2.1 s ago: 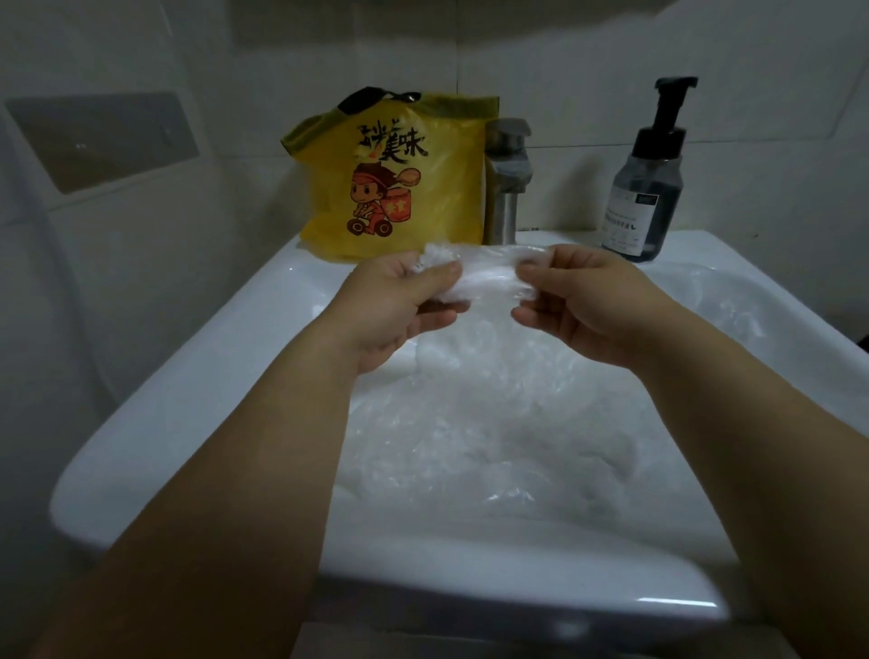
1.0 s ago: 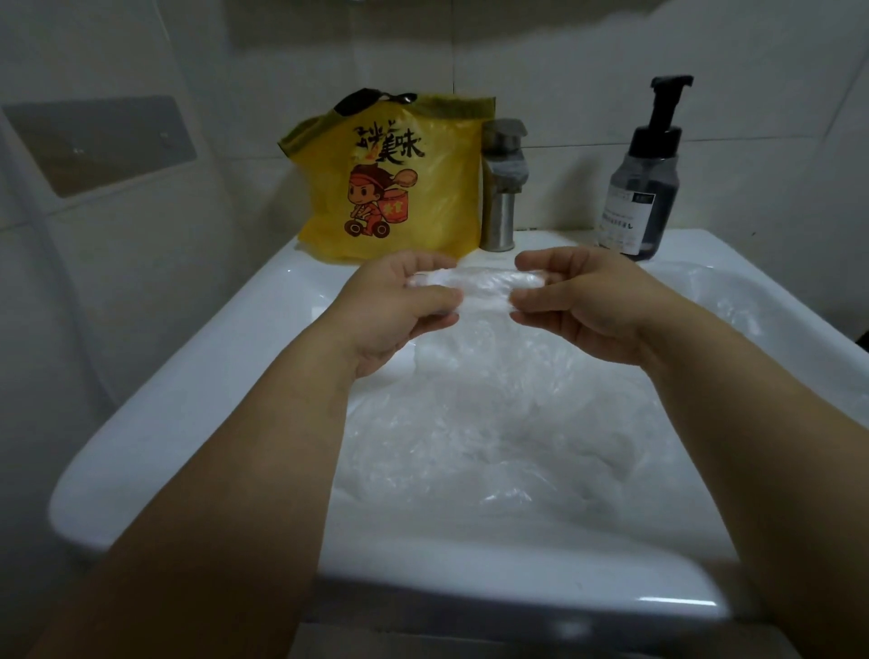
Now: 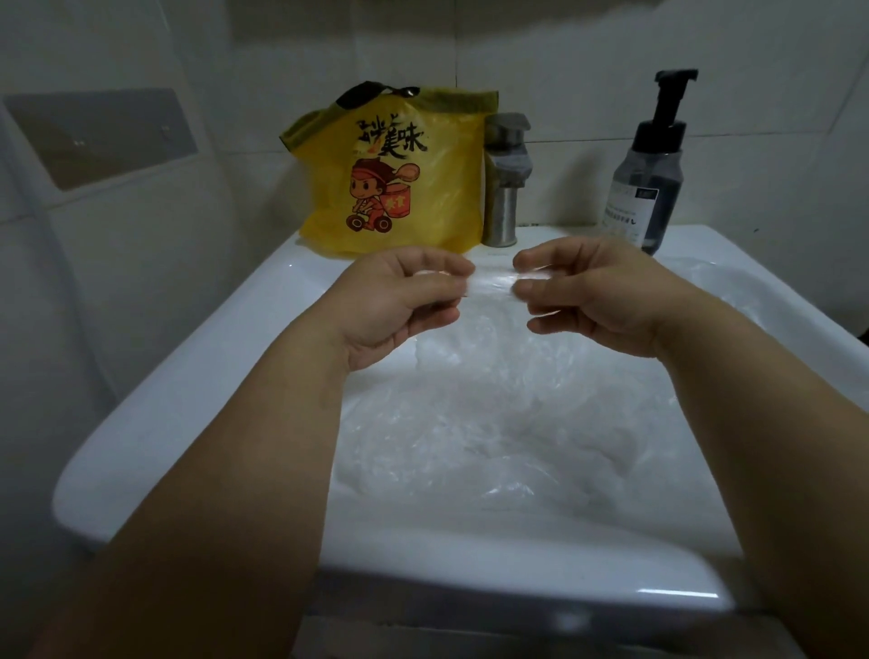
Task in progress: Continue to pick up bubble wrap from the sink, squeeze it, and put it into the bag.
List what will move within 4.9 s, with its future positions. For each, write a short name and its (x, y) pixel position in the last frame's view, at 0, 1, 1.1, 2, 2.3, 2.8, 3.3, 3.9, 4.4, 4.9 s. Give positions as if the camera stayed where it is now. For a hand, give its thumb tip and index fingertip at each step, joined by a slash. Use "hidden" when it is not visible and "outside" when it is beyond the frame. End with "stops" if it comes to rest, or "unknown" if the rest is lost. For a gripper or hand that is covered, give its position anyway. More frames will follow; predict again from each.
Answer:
clear crinkled plastic wrap: (490, 283) (449, 281) (453, 281) (392, 115) (302, 33) hidden hidden hidden hidden hidden
clear crinkled plastic wrap: hidden hidden hidden hidden hidden hidden hidden (423, 416) (443, 315) (480, 293)
left hand: (466, 287)/(476, 272) (452, 228)/(451, 262) (453, 234)/(437, 268) (346, 110)/(354, 120) (258, 26)/(273, 61) (346, 105)/(356, 112) (349, 78)/(377, 76) (436, 350)/(431, 355) (440, 223)/(454, 237) (493, 268)/(478, 254)
right hand: (511, 290)/(502, 266) (472, 304)/(469, 314) (478, 304)/(478, 316) (433, 100)/(438, 121) (410, 49)/(413, 65) (407, 40)/(409, 45) (429, 87)/(423, 93) (437, 390)/(452, 345) (460, 276)/(449, 283) (550, 194)/(481, 225)

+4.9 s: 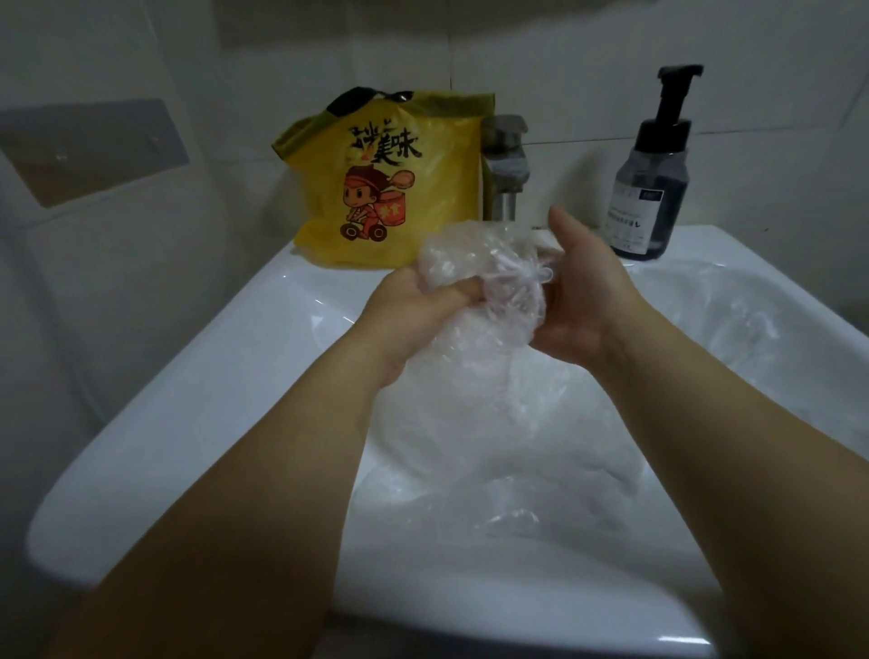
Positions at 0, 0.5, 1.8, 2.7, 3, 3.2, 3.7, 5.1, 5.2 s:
clear crinkled plastic wrap: (478, 306) (480, 298) (473, 318) (467, 318) (471, 305) (484, 266) (484, 305) (519, 248) (513, 265)
left hand: (491, 279)/(476, 264) (455, 238)/(445, 282) (379, 241)/(375, 230) (408, 309)/(392, 260) (400, 285)/(392, 280) (392, 261)/(396, 257) (437, 273)/(382, 215) (499, 344)/(495, 343) (498, 365)/(492, 365)
right hand: (549, 200)/(477, 235) (504, 246)/(491, 243) (559, 250)/(538, 257) (521, 319)/(514, 261) (539, 264)/(534, 266) (553, 234)/(546, 234) (511, 250)/(517, 247) (460, 260)/(431, 293) (534, 195)/(492, 215)

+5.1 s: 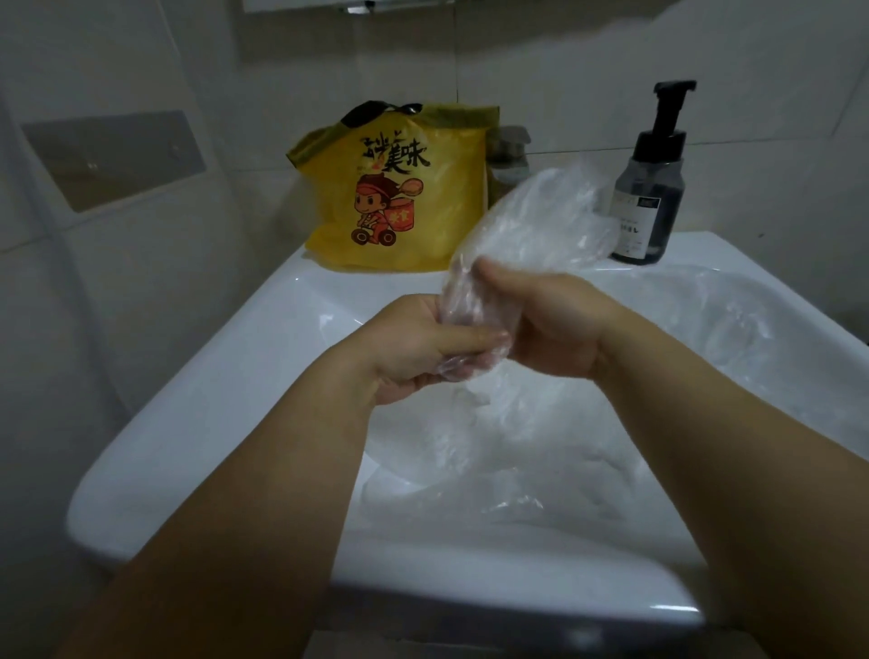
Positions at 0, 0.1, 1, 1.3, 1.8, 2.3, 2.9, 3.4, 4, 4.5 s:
clear crinkled plastic wrap: (523, 251) (517, 267) (440, 297) (426, 285) (454, 293) (489, 303) (455, 295) (467, 287) (478, 284) (469, 310)
left hand: (504, 341)/(501, 340) (504, 361)/(497, 361) (400, 243)/(406, 244) (418, 291)/(413, 288) (462, 308)/(469, 298) (469, 331)/(492, 311) (436, 259)/(447, 262) (452, 292)/(455, 279) (438, 286)/(459, 272) (459, 290)/(458, 296)
right hand: (468, 263)/(440, 294) (537, 202)/(498, 220) (450, 347)/(445, 350) (491, 294)/(478, 212) (444, 299)/(453, 324) (470, 275)/(490, 265) (459, 301)/(462, 295) (483, 294)/(469, 280) (510, 279)/(512, 275) (478, 301)/(475, 292)

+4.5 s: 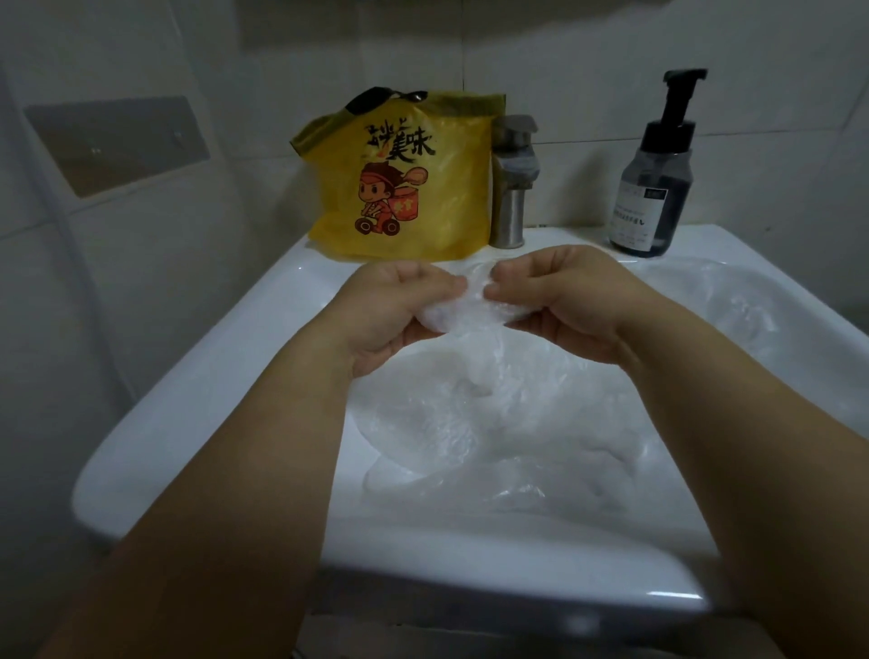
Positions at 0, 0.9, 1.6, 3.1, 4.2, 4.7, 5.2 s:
clear crinkled plastic wrap: (474, 299) (478, 270) (418, 252) (481, 286) (435, 270) (467, 271) (408, 80)
left hand: (463, 279)/(463, 286) (452, 267)/(462, 277) (492, 250)/(519, 264) (448, 281)/(459, 279) (431, 222)/(466, 247) (428, 232)/(440, 263) (354, 67)/(362, 70)
right hand: (483, 290)/(480, 281) (499, 255)/(496, 268) (458, 284)/(451, 303) (506, 261)/(530, 276) (461, 291)/(455, 296) (499, 277)/(494, 283) (453, 70)/(457, 75)

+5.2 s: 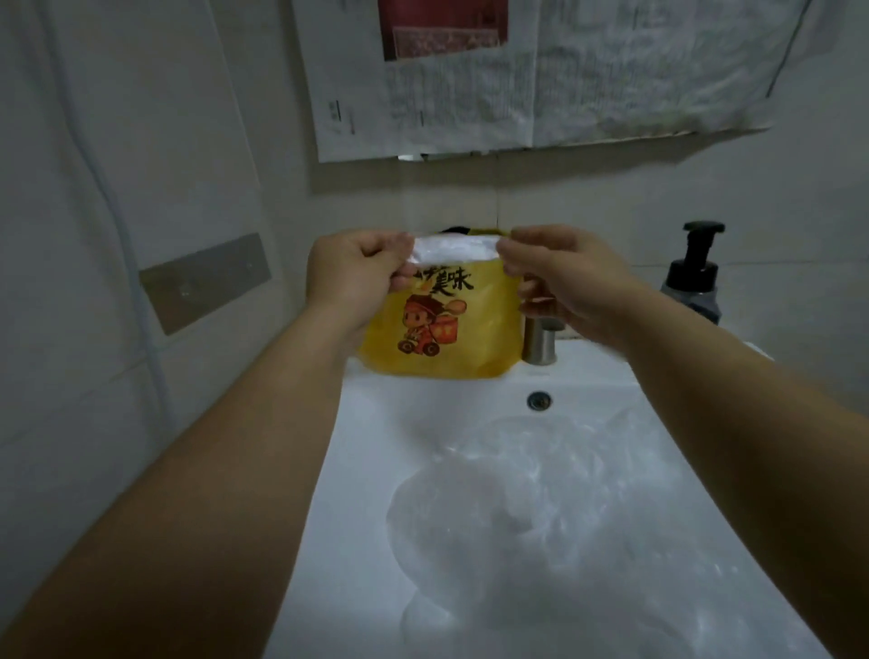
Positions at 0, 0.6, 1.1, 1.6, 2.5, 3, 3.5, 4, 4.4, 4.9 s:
clear crinkled plastic wrap: (455, 249) (435, 234) hidden hidden hidden hidden hidden hidden hidden hidden
clear crinkled plastic wrap: (468, 530) (468, 530) (468, 530) (468, 530) (480, 448) (485, 437) (480, 440) (495, 437) stops
left hand: (409, 239)/(416, 243) (431, 233)/(437, 232) (418, 234)/(429, 220) (477, 526)/(470, 477) (453, 380)/(454, 380) (465, 402)/(481, 397) (456, 395)/(465, 394) (478, 393)/(484, 385) (507, 435)/(498, 406) (453, 414)/(460, 417)
right hand: (494, 245)/(496, 241) (484, 207)/(488, 199) (486, 236)/(481, 231) (510, 493)/(498, 458) (489, 418)/(489, 434) (511, 421)/(509, 424) (514, 434)/(512, 388) (526, 400)/(518, 395) (506, 406)/(490, 404) (538, 409)/(543, 390)

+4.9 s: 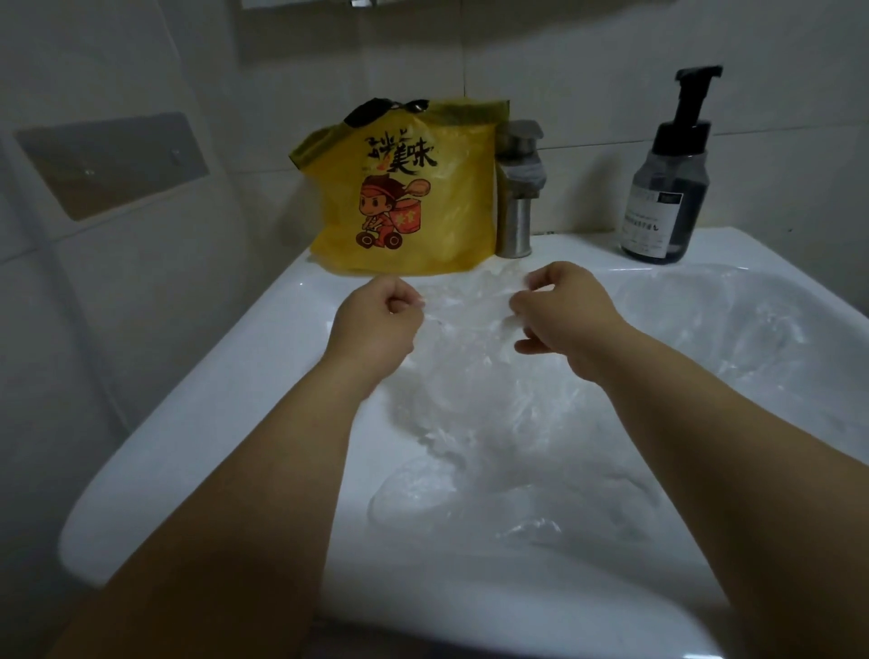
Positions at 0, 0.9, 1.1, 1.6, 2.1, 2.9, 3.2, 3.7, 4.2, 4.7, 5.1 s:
clear crinkled plastic wrap: (468, 340) (477, 340) (481, 331) (469, 286) (490, 310) (485, 341) (455, 298) (453, 294) (477, 317) (471, 319) (476, 300)
left hand: (417, 303)/(424, 304) (458, 314)/(434, 277) (449, 296)/(428, 274) (399, 247)/(400, 240) (454, 350)/(453, 335) (484, 306)/(465, 325) (417, 243)/(429, 260) (378, 237)/(399, 257) (434, 308)/(434, 276) (425, 294)/(418, 299) (412, 261)/(413, 280)
right hand: (511, 295)/(516, 276) (516, 262)/(510, 256) (520, 257)/(521, 245) (525, 223)/(512, 241) (547, 215)/(512, 225) (524, 211)/(487, 253) (480, 272)/(468, 287) (507, 259)/(511, 249) (521, 327)/(526, 275) (529, 274)/(524, 281) (545, 252)/(535, 245)

